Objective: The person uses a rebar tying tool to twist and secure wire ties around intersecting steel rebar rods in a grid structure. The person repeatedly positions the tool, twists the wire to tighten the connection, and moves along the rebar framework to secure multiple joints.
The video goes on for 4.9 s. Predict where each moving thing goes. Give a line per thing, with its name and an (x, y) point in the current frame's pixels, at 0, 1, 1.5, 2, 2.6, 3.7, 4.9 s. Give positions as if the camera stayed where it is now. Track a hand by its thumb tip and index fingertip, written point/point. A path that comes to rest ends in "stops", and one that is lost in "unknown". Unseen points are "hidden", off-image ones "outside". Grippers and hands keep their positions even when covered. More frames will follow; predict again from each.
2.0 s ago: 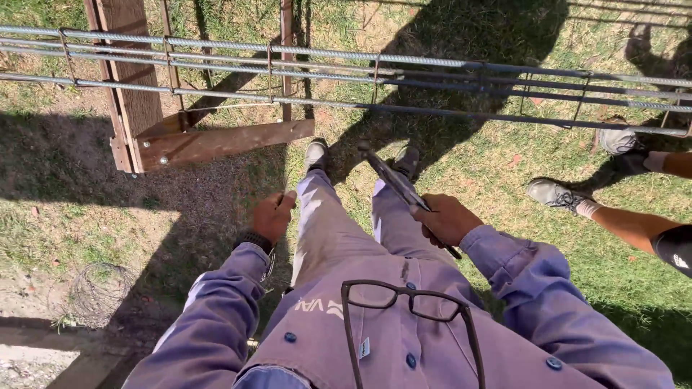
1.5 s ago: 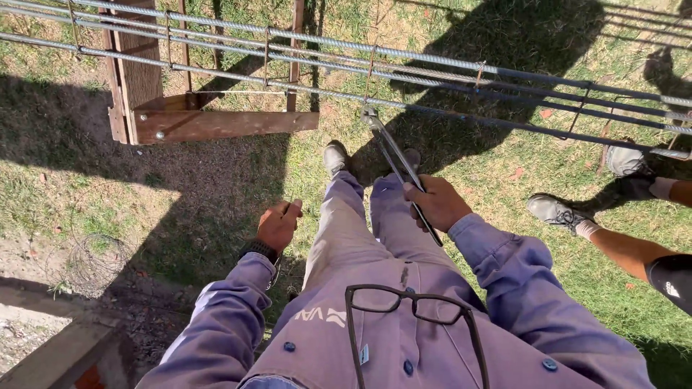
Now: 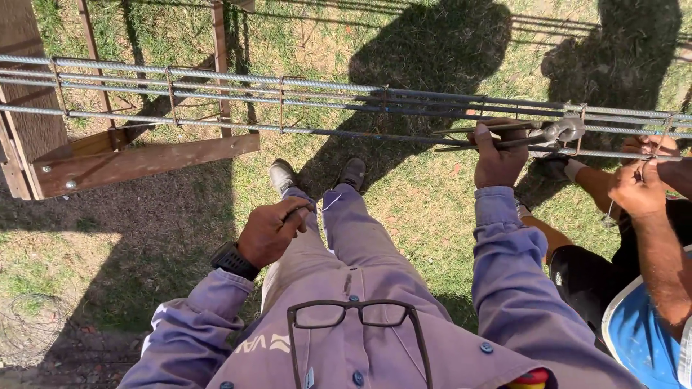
long steel tying pincers: (519, 135) (436, 133) stops
folded bundle of dark tie wire: (296, 211) (356, 211) (313, 194) (336, 180) (357, 154) (368, 147) (368, 148)
left hand: (303, 211)/(312, 207) (365, 207)/(373, 207) (317, 192)/(321, 192) (340, 174)/(345, 169) (360, 145)/(363, 131) (382, 141)/(382, 128) (383, 146)/(372, 134)
right hand: (479, 124)/(491, 124) (397, 169)/(397, 173) (395, 123)/(401, 120) (380, 120)/(392, 139) (380, 120)/(392, 139) (395, 100)/(388, 109) (387, 147)/(384, 144)

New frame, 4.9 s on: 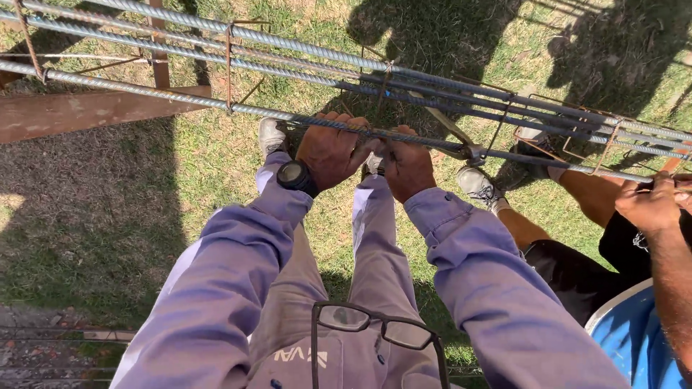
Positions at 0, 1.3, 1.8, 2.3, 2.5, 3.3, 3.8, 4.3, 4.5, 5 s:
long steel tying pincers: (446, 132) (446, 132) (446, 132) (446, 132) (446, 132) (446, 132) (446, 132) (447, 135) (454, 142) (457, 208)
folded bundle of dark tie wire: (355, 146) (351, 150) (358, 147) (356, 155) (356, 164) (359, 156) (338, 216) (330, 199) stops
left hand: (377, 147)/(364, 128) (379, 140)/(369, 130) (378, 139)/(371, 124) (369, 145)/(367, 128) (358, 154)/(356, 134) (378, 163)/(363, 153) (363, 161)/(362, 160) (370, 165)/(370, 161) (370, 166)/(366, 170) (371, 167)/(363, 171)
right hand: (380, 146)/(376, 141) (396, 131)/(385, 112) (406, 111)/(386, 117) (373, 136)/(377, 128) (371, 134)/(380, 132) (360, 125)/(367, 127) (360, 134)/(369, 134) (447, 162)/(476, 143) (460, 165)/(484, 157) (432, 231)/(410, 248)

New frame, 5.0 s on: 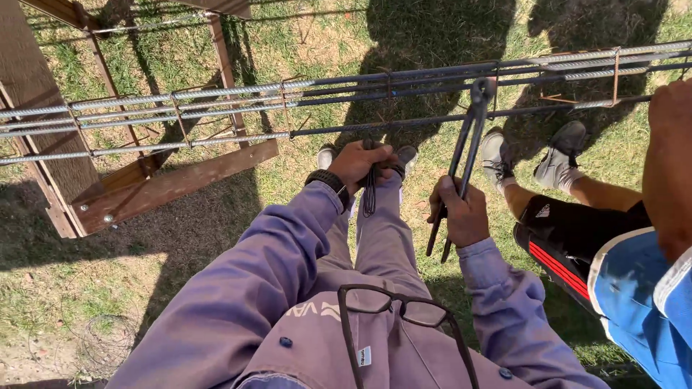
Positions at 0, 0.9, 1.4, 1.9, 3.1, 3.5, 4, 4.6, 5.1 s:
long steel tying pincers: (464, 159) (400, 193) (392, 186) (391, 204) (398, 194) (401, 200) (423, 225) (398, 114) (343, 86)
folded bundle of dark tie wire: (370, 182) (366, 184) (391, 167) (388, 187) (390, 177) (401, 203) (416, 208) (264, 173) (267, 161)
left hand: (393, 149)/(389, 155) (389, 150)/(386, 154) (416, 148)/(372, 157) (410, 155)/(399, 166) (423, 171)/(407, 177) (414, 164)/(413, 182) (445, 176)/(434, 189) (264, 176)/(276, 186) (258, 169)/(277, 173)
right hand: (444, 178)/(433, 197) (391, 197)/(379, 203) (399, 214)/(408, 203) (379, 255)/(381, 255) (390, 245)/(400, 250) (388, 255)/(394, 253) (403, 275)/(406, 264) (392, 178)/(406, 189) (341, 148)/(353, 138)

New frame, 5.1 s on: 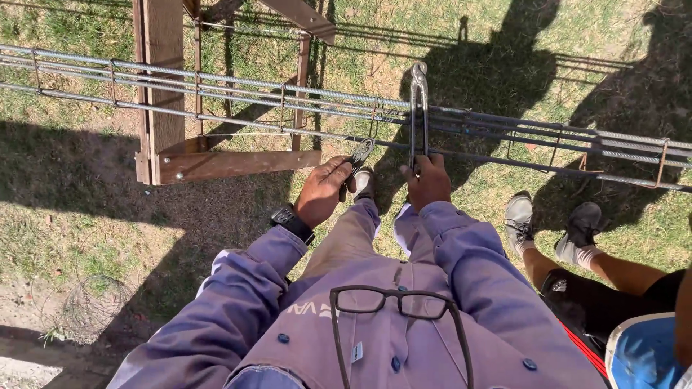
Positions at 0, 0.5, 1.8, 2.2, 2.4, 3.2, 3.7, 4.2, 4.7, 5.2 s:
folded bundle of dark tie wire: (357, 160) (399, 175) (467, 261) (498, 229) (497, 223) (516, 187) (517, 190) (501, 192) (504, 192) (501, 185)
left hand: (349, 165)/(359, 172) (400, 189)/(404, 166) (502, 261)/(510, 271) (509, 232)/(519, 228) (494, 227)/(502, 222) (523, 181)/(525, 170) (537, 178)/(534, 166) (530, 180)/(522, 172) (539, 177)/(529, 166) (536, 176)/(528, 165)
right hand: (404, 168)/(416, 163) (422, 164)/(425, 167) (604, 184)/(581, 200) (579, 189)/(574, 201) (539, 189)/(541, 192) (556, 142)/(564, 141) (561, 159)/(558, 162) (537, 187)/(534, 187) (529, 175)/(528, 175) (531, 178)/(532, 178)

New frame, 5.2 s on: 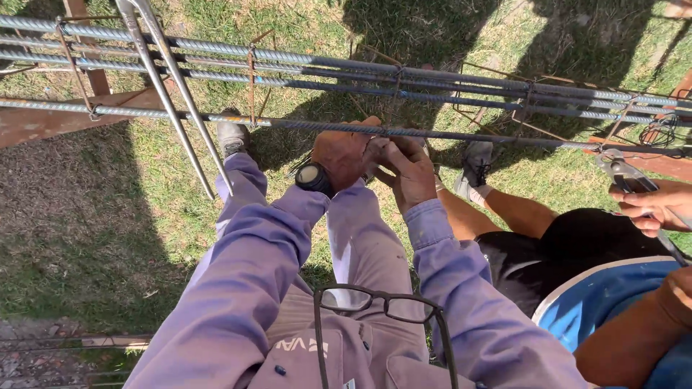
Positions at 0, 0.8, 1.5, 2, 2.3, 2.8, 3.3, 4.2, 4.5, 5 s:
folded bundle of dark tie wire: (348, 157) (326, 159) (319, 165) (314, 168) (311, 168) (371, 160) (385, 187) (360, 219) (368, 228) (379, 197)
left hand: (388, 145)/(381, 127) (391, 144)/(384, 122) (389, 145)/(382, 126) (390, 147)/(384, 127) (390, 146)/(385, 125) (387, 145)/(390, 123) (387, 169)/(385, 146) (384, 157)/(390, 162) (384, 164)/(393, 148) (392, 165)/(393, 154)
right hand: (387, 144)/(391, 142) (406, 131)/(403, 118) (409, 129)/(405, 120) (421, 117)/(406, 120) (430, 113)/(406, 125) (389, 143)/(392, 131) (382, 139)/(392, 134) (377, 128)/(385, 130) (380, 131)/(389, 132) (187, 210)/(226, 174)

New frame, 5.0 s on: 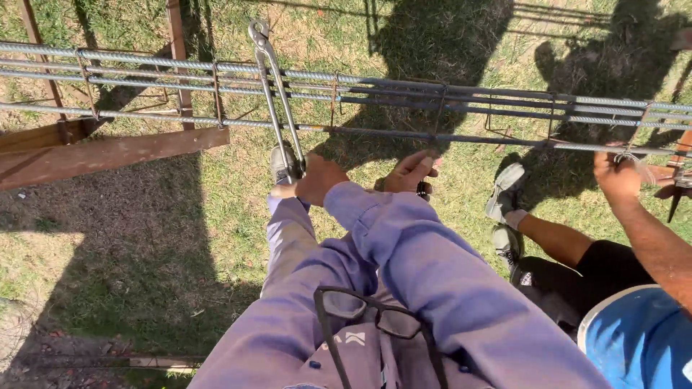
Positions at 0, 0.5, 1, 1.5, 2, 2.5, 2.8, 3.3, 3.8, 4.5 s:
long steel tying pincers: (276, 97) (328, 126) (417, 203) (451, 197) (507, 198) (481, 217) (466, 193) (459, 225) (434, 217) (416, 205)
folded bundle of dark tie wire: (421, 188) (417, 203) (413, 217) (419, 216) (393, 206) (385, 205) (388, 206) (385, 205) (380, 206) (378, 217)
left hand: (431, 159)/(430, 152) (431, 165)/(428, 152) (428, 165)/(425, 148) (439, 164)/(436, 151) (431, 155)/(440, 147) (431, 154)/(436, 148) (430, 153)/(433, 146) (429, 154)/(435, 149) (422, 154)/(422, 148) (414, 152)/(408, 157)
right hand: (278, 186)/(302, 165) (346, 221)/(354, 201) (429, 259)/(424, 241) (434, 242)/(431, 227) (465, 268)/(463, 257) (467, 254)/(461, 242) (460, 229)/(446, 228) (459, 262)/(449, 244) (433, 252)/(426, 231) (382, 243)/(384, 250)

